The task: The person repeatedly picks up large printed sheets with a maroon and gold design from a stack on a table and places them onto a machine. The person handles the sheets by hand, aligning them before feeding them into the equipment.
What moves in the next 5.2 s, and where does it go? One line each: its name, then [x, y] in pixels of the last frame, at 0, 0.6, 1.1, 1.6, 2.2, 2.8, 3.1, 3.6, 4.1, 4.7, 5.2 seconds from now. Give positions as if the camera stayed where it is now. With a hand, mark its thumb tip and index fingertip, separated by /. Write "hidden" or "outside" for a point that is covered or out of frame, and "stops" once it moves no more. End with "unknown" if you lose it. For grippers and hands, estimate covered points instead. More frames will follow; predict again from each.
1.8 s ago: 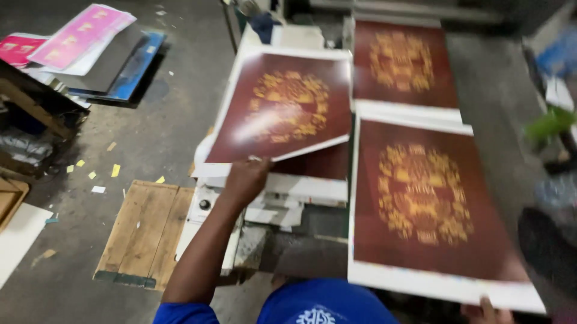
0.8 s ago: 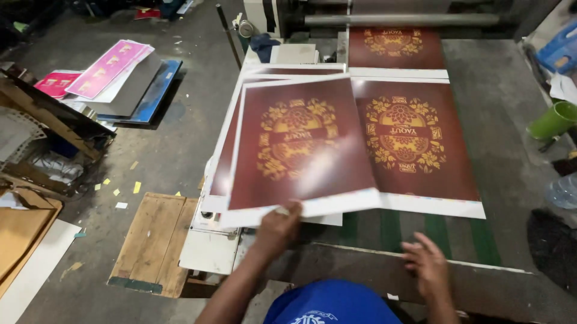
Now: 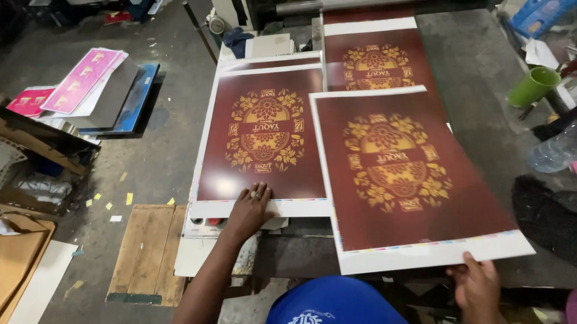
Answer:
maroon and gold printed sheet: [397, 164] [413, 174] [403, 148] [393, 67] [393, 67] [393, 67] [393, 67] [393, 67] [393, 67] [393, 67] hidden
maroon and gold printed sheet: [264, 129] [263, 131] [266, 134] [301, 153] [381, 167] [410, 181] [401, 175] [393, 140] [375, 65] stops
maroon and gold printed sheet: hidden hidden hidden [224, 122] [224, 122] [276, 124] [274, 129] [275, 131] [301, 154] [392, 166] [406, 175]
maroon and gold printed sheet: hidden hidden hidden hidden hidden hidden hidden hidden [218, 124] [218, 124] [264, 117]
left hand: [277, 215]/[266, 185] [255, 195]/[257, 190] [258, 206]/[259, 198] [331, 237]/[331, 226] [275, 199]/[269, 175] [268, 186]/[267, 183] [267, 201]/[267, 194] [272, 204]/[273, 196] [347, 239]/[343, 228] [274, 197]/[268, 173] [260, 175]/[261, 173]
right hand: [465, 252]/[466, 245] [466, 272]/[468, 264] [443, 228]/[443, 223] [368, 237]/[365, 222] [452, 256]/[451, 250] [475, 281]/[475, 275] [464, 273]/[465, 266] [451, 224]/[452, 220] [367, 234]/[362, 225] [471, 254]/[472, 247] [481, 274]/[484, 269]

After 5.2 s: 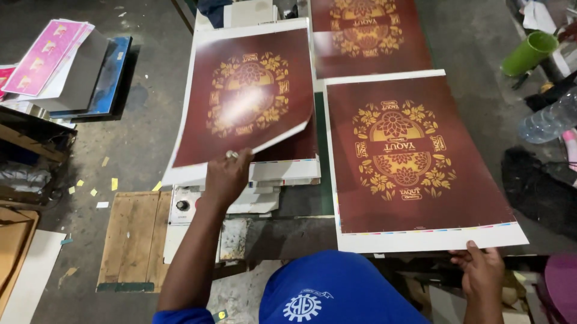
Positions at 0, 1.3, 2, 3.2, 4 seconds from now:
maroon and gold printed sheet: [398, 150] [367, 19] stops
maroon and gold printed sheet: [248, 95] [265, 137] [380, 138] [385, 112] outside
maroon and gold printed sheet: hidden [184, 128] [243, 99] [252, 107] [317, 131]
left hand: [248, 157]/[249, 155] [333, 211]/[330, 198] [259, 187]/[253, 168] [249, 171]/[248, 165] [308, 191]/[305, 183]
right hand: [470, 242]/[472, 237] [356, 204]/[352, 192] [459, 227]/[462, 217] [443, 193]/[446, 188] [401, 203]/[399, 198]

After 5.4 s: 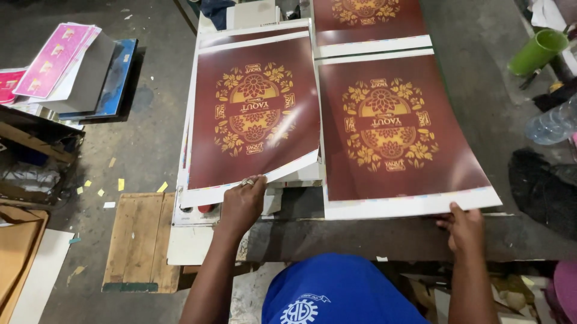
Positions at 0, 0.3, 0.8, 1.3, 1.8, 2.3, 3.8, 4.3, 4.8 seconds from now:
maroon and gold printed sheet: [386, 126] [366, 28] [366, 28] [366, 28] [366, 28] [366, 28] hidden hidden hidden
maroon and gold printed sheet: [254, 110] [255, 117] [290, 133] [371, 138] [404, 152] [388, 132] [331, 22] stops
maroon and gold printed sheet: hidden hidden [199, 101] [199, 101] [247, 96] [258, 113] [350, 134] [362, 143] [360, 124]
maroon and gold printed sheet: hidden hidden hidden hidden hidden hidden [226, 99] [232, 93] [237, 103]
left hand: [259, 186]/[262, 179] [264, 194]/[267, 184] [338, 220]/[336, 211] [269, 187]/[263, 159] [247, 163]/[249, 160] [261, 184]/[261, 178] [258, 178]/[248, 170] [231, 164]/[233, 162] [247, 182]/[242, 181]
right hand: [452, 203]/[454, 197] [445, 203]/[450, 197] [364, 211]/[359, 202] [451, 225]/[450, 216] [476, 245]/[476, 238] [448, 214]/[448, 210] [440, 177]/[437, 169] [447, 226]/[450, 220] [435, 199]/[437, 194]

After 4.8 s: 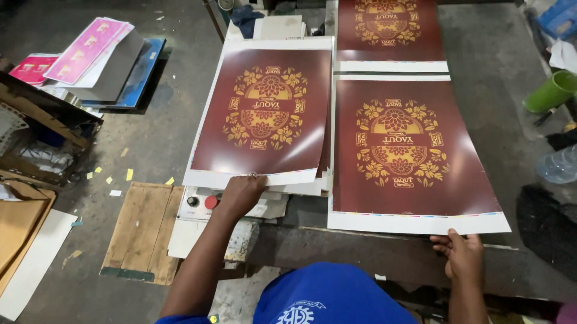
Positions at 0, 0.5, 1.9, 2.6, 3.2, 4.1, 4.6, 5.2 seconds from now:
maroon and gold printed sheet: [401, 144] [395, 21] [395, 21] [395, 21] [395, 21] hidden hidden hidden
maroon and gold printed sheet: [264, 109] [258, 96] [412, 170] [390, 38] stops
maroon and gold printed sheet: hidden [309, 146] [267, 109] [274, 120] [335, 143] [410, 174] [402, 150] [375, 122]
maroon and gold printed sheet: hidden hidden hidden hidden [237, 103] [272, 100] [271, 121] [298, 166]
left hand: [265, 187]/[260, 185] [245, 171]/[250, 159] [261, 170]/[261, 167] [286, 198]/[287, 185] [306, 196]/[303, 184] [260, 167]/[261, 163] [267, 190]/[268, 183] [339, 264]/[339, 254]
right hand: [451, 229]/[453, 223] [442, 197]/[449, 193] [463, 269]/[464, 263] [430, 226]/[433, 219] [409, 222]/[408, 216] [477, 273]/[480, 270] [459, 237]/[460, 232] [359, 261]/[355, 250]

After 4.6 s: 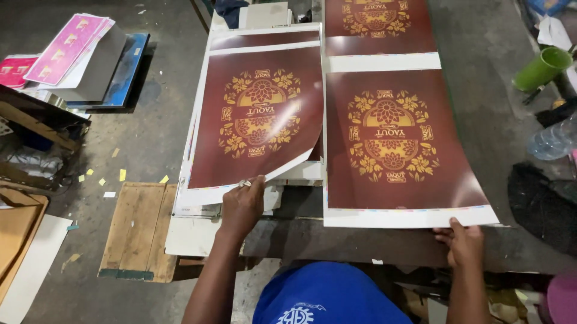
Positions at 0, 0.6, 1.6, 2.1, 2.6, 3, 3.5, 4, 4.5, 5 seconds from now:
maroon and gold printed sheet: [392, 137] [363, 110] [363, 110] [363, 110] [363, 110] [363, 110] [363, 110] hidden hidden hidden
maroon and gold printed sheet: [260, 114] [286, 161] [347, 306] outside outside stops
maroon and gold printed sheet: hidden [244, 91] [244, 91] [247, 120] [255, 141] [299, 262] [355, 261] [392, 294] [377, 310] outside
maroon and gold printed sheet: hidden hidden hidden hidden hidden [220, 215] [220, 215] [220, 215] [235, 248] outside
left hand: [260, 184]/[261, 177] [335, 253]/[335, 243] [262, 197]/[247, 173] [260, 197]/[248, 179] [251, 201]/[253, 196] [329, 315]/[331, 305] [267, 222]/[271, 216] [265, 198]/[253, 175] [244, 230]/[244, 225] [275, 286]/[276, 274]
right hand: [452, 219]/[453, 215] [356, 249]/[351, 239] outside [456, 274]/[459, 264] [442, 263]/[451, 252] [349, 296]/[343, 280] [426, 295]/[430, 282] [470, 317]/[472, 309] [445, 273]/[447, 263] [428, 263]/[435, 248]

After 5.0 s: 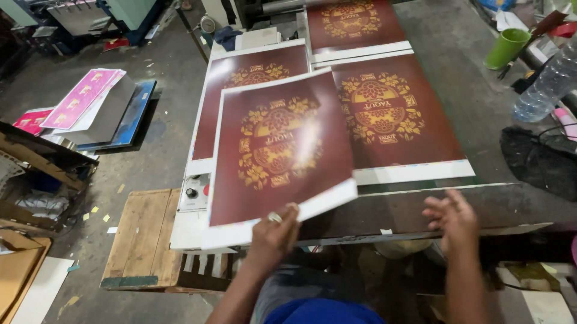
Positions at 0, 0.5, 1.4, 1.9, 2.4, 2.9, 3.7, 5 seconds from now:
maroon and gold printed sheet: [279, 144] [333, 155] [409, 169] [397, 134] [382, 95] stops
maroon and gold printed sheet: [243, 77] [243, 77] [259, 99] [261, 102] [269, 114] [319, 154] [404, 170] [382, 100]
maroon and gold printed sheet: hidden hidden hidden hidden [202, 125] [202, 125] [261, 113] [316, 155]
left hand: [294, 218]/[293, 205] [322, 207]/[320, 199] [260, 152]/[259, 147] [267, 168]/[265, 168] [281, 177]/[284, 167] [317, 200]/[310, 193] [253, 170]/[252, 167] [326, 207]/[319, 195]
right hand: [439, 200]/[444, 190] [412, 233]/[412, 224] [495, 261]/[495, 254] [460, 202]/[463, 194] [421, 204]/[428, 191] [402, 222]/[401, 215] [491, 262]/[494, 252] [397, 230]/[395, 219]

